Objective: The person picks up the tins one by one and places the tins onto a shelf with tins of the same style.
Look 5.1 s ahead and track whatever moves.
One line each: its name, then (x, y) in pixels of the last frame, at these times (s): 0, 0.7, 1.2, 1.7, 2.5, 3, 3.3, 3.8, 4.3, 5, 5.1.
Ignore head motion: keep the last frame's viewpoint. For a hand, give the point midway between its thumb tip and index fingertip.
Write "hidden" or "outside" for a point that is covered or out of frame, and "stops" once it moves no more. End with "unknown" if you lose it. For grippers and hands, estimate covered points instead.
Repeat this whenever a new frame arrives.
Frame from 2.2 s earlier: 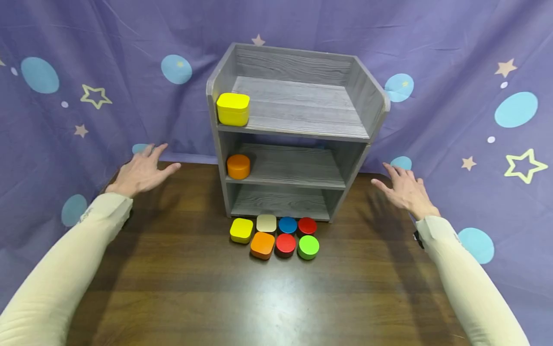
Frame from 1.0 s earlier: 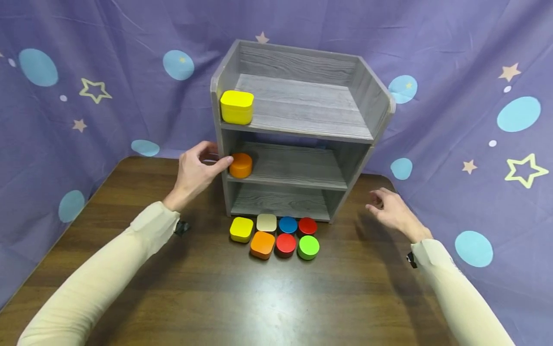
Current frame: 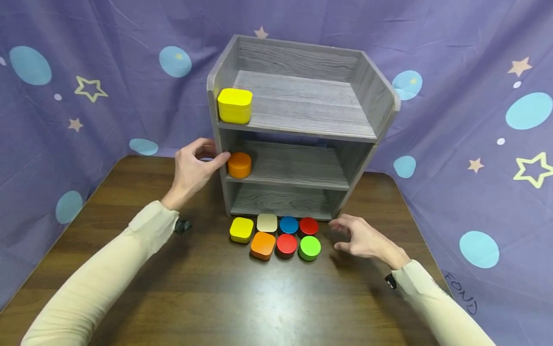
orange square tin: (263, 245) (263, 245) (263, 245) (263, 245) (263, 245) (261, 245) (261, 244) (263, 236) (268, 209) (291, 138) (288, 131)
right hand: (327, 235) (299, 240) (286, 246) (268, 246) (262, 248) (261, 247) (261, 246) (262, 238) (268, 211) (291, 138) (289, 130)

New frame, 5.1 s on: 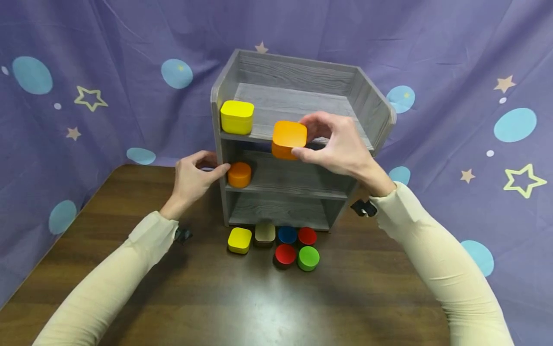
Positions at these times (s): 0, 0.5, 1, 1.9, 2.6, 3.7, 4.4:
orange square tin: (289, 140) (279, 123) stops
right hand: (290, 140) (280, 121) (277, 118) (302, 131) (287, 192) (260, 230) (258, 234)

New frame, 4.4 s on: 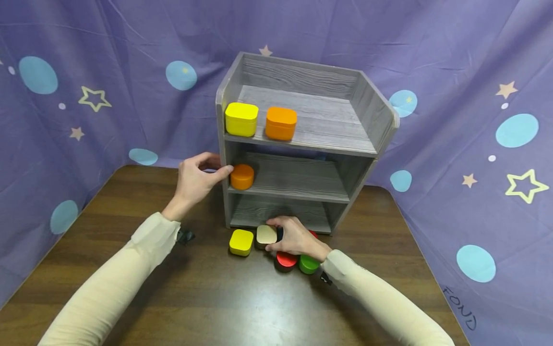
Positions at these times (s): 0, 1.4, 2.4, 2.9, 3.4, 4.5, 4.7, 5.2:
gold square tin: (266, 236) (268, 233) (291, 206) (317, 166) (326, 136) (319, 130) stops
right hand: (260, 236) (261, 233) (284, 206) (311, 165) (319, 135) (312, 127) (312, 127) (320, 126)

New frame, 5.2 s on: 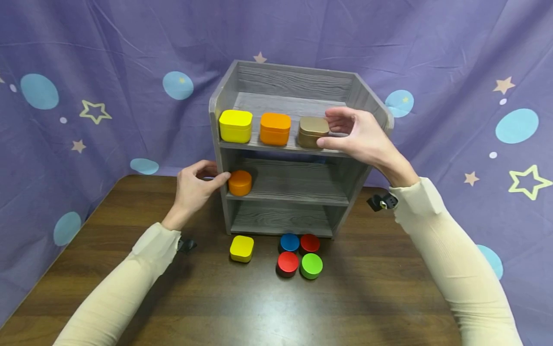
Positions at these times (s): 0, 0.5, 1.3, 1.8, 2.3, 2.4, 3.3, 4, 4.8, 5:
right hand: (314, 129) (325, 134) (324, 169) (287, 211) (259, 235) (254, 238) (238, 248) stops

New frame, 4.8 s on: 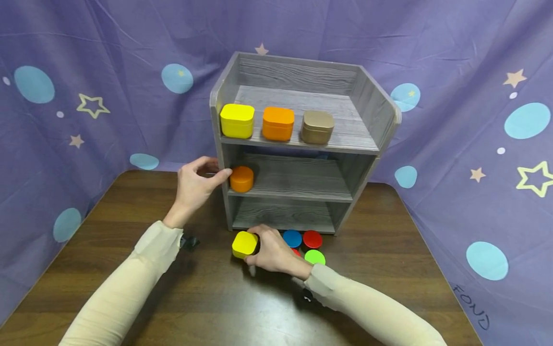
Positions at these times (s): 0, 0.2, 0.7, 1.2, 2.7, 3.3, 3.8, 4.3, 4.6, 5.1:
yellow square tin: (245, 245) (247, 244) (257, 234) (275, 221) (358, 153) (359, 142) (357, 134) (356, 131) stops
right hand: (240, 247) (242, 245) (252, 236) (271, 222) (356, 152) (355, 141) (351, 134) stops

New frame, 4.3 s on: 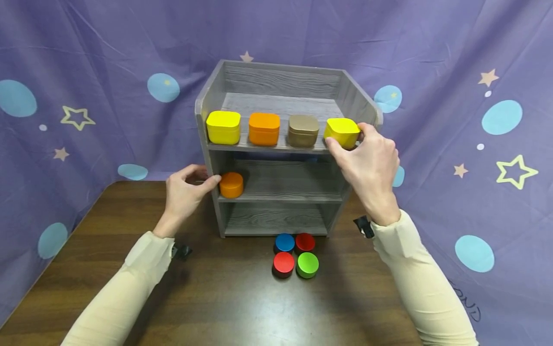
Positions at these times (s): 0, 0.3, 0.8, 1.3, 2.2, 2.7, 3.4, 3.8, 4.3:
right hand: (336, 133) (335, 131) (335, 135) (339, 148) (336, 188) (319, 221) (307, 250) (302, 260) (300, 264)

